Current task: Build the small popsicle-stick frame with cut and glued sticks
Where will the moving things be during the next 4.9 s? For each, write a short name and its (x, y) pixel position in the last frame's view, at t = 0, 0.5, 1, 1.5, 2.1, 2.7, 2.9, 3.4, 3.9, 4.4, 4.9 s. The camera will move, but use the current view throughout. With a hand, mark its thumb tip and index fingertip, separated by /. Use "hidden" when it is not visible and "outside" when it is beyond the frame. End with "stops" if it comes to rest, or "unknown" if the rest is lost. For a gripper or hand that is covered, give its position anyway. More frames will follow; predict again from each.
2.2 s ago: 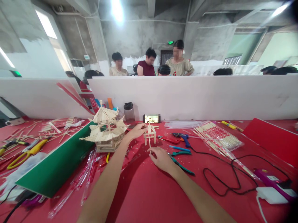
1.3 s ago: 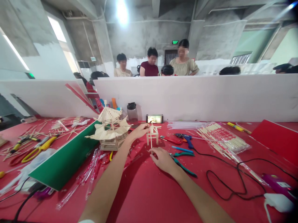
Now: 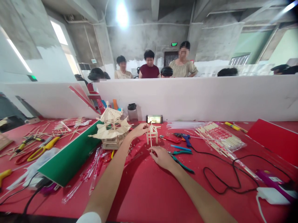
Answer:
blue pen: (181, 148) (181, 148) (181, 148) (181, 148) (181, 148) (181, 148) (181, 148) (175, 146) (170, 144) (169, 141) (155, 131)
right hand: (152, 153)/(148, 151) (152, 153)/(148, 151) (152, 153)/(148, 151) (152, 153)/(148, 150) (182, 136)/(180, 135) (180, 141)/(182, 141) (174, 147)/(176, 147) (173, 141)/(173, 142) (171, 146)/(173, 137) (173, 138)/(168, 138) (160, 131)/(157, 134)

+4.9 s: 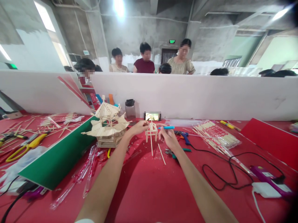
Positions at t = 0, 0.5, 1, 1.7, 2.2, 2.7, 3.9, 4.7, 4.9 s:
blue pen: (168, 128) (157, 135) (159, 134) (160, 134) (160, 134) (161, 134) (160, 137) (160, 137) (164, 134)
right hand: (161, 129)/(157, 132) (156, 134)/(156, 133) (155, 135)/(155, 133) (155, 135)/(155, 133) (155, 135)/(154, 133) (156, 134)/(155, 133) (153, 138)/(153, 134) (154, 137)/(153, 133) (157, 134)/(153, 132)

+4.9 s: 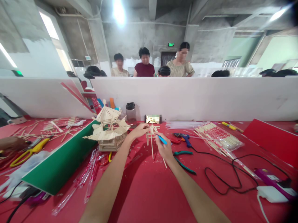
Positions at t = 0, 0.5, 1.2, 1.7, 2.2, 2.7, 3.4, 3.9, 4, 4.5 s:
long thin wooden stick: (152, 144) (152, 144) (152, 145) (152, 145) (152, 144) (152, 144) (154, 145) (154, 145) (154, 145) (155, 154)
blue pen: (162, 139) (158, 139) (157, 139) (158, 139) (158, 140) (160, 140) (160, 144) (161, 145) (162, 145) (164, 152)
left hand: (151, 129)/(150, 131) (151, 129)/(149, 131) (151, 129)/(150, 131) (151, 129)/(150, 131) (151, 129)/(150, 131) (151, 129)/(149, 131) (152, 128)/(150, 130) (151, 126)/(149, 128) (150, 124)/(149, 126) (156, 144)/(155, 145)
right hand: (157, 137)/(154, 135) (156, 139)/(154, 136) (154, 139)/(153, 135) (155, 139)/(153, 136) (155, 139)/(153, 135) (157, 138)/(154, 135) (155, 144)/(155, 143) (155, 144)/(156, 143) (155, 143)/(156, 143) (156, 152)/(159, 150)

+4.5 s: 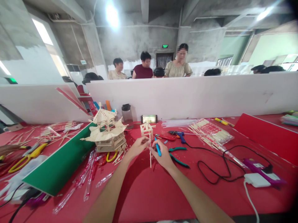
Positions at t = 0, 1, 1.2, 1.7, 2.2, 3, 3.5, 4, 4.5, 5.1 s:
blue pen: (158, 149) (168, 141) (168, 142) stops
teal-handled cutting pliers: (176, 155) (176, 155) (176, 155) (176, 155) (174, 155) (171, 145) (173, 154) (173, 154) (174, 154) (168, 146)
left hand: (151, 141)/(150, 143) (155, 148)/(154, 145) (155, 147)/(154, 144) (155, 147)/(155, 143) (155, 146)/(155, 143) (155, 145)/(155, 142) (154, 145)/(154, 142) (154, 145)/(155, 142) (154, 145)/(154, 142) (154, 144)/(154, 137)
right hand: (151, 149)/(154, 148) (176, 146)/(171, 148) (177, 146)/(171, 147) (175, 145)/(172, 147) (175, 164)/(172, 149) (172, 149)/(171, 144) (173, 157)/(175, 151) (173, 147)/(175, 149) (173, 159)/(175, 148) (169, 149)/(167, 145)

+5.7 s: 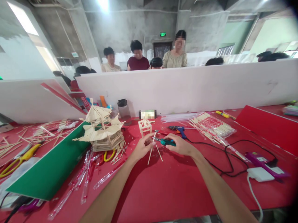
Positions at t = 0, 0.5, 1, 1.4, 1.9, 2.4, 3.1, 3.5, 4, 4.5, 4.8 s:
long thin wooden stick: (152, 149) (151, 147) (150, 146) (149, 148) (147, 149) (144, 151) (143, 153) (144, 155) (148, 137) stops
teal-handled cutting pliers: (166, 142) (165, 142) (165, 141) (164, 143) (162, 143) (158, 143) (159, 144) (159, 145) (158, 144) stops
left hand: (156, 143)/(156, 134) (155, 142)/(156, 134) (154, 142)/(155, 133) (153, 143)/(154, 134) (153, 142)/(154, 134) (151, 142)/(153, 137) (150, 143)/(154, 138) (152, 143)/(154, 138) (148, 136)/(151, 135) (148, 135)/(151, 139) (148, 136)/(150, 140)
right hand: (167, 146)/(164, 141) (167, 147)/(163, 140) (166, 147)/(162, 140) (165, 147)/(161, 141) (163, 145)/(159, 141) (160, 145)/(156, 141) (157, 144)/(159, 147) (158, 144)/(160, 148) (156, 145)/(157, 144) (154, 145)/(154, 144) (154, 145)/(156, 144)

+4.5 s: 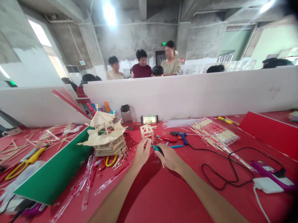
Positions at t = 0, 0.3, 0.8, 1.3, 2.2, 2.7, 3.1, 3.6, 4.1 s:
long thin wooden stick: (150, 142) (151, 143) (151, 143) (151, 143) (153, 149) (154, 151) (155, 152) stops
teal-handled cutting pliers: (158, 149) (158, 150) (157, 150) (158, 150) (173, 155) (174, 156) (179, 158) stops
left hand: (150, 141)/(153, 145) (150, 141)/(152, 145) (150, 141)/(152, 146) (150, 141)/(153, 146) (154, 149)/(153, 152) (155, 151)/(154, 153) (156, 153)/(154, 153) (159, 153)/(157, 155) (158, 151)/(158, 153)
right hand: (156, 151)/(156, 149) (155, 151)/(158, 150) (156, 151)/(159, 152) (156, 151)/(160, 152) (171, 158)/(175, 150) (171, 156)/(174, 150) (166, 150)/(168, 152) (161, 151)/(161, 152) (160, 150)/(161, 152)

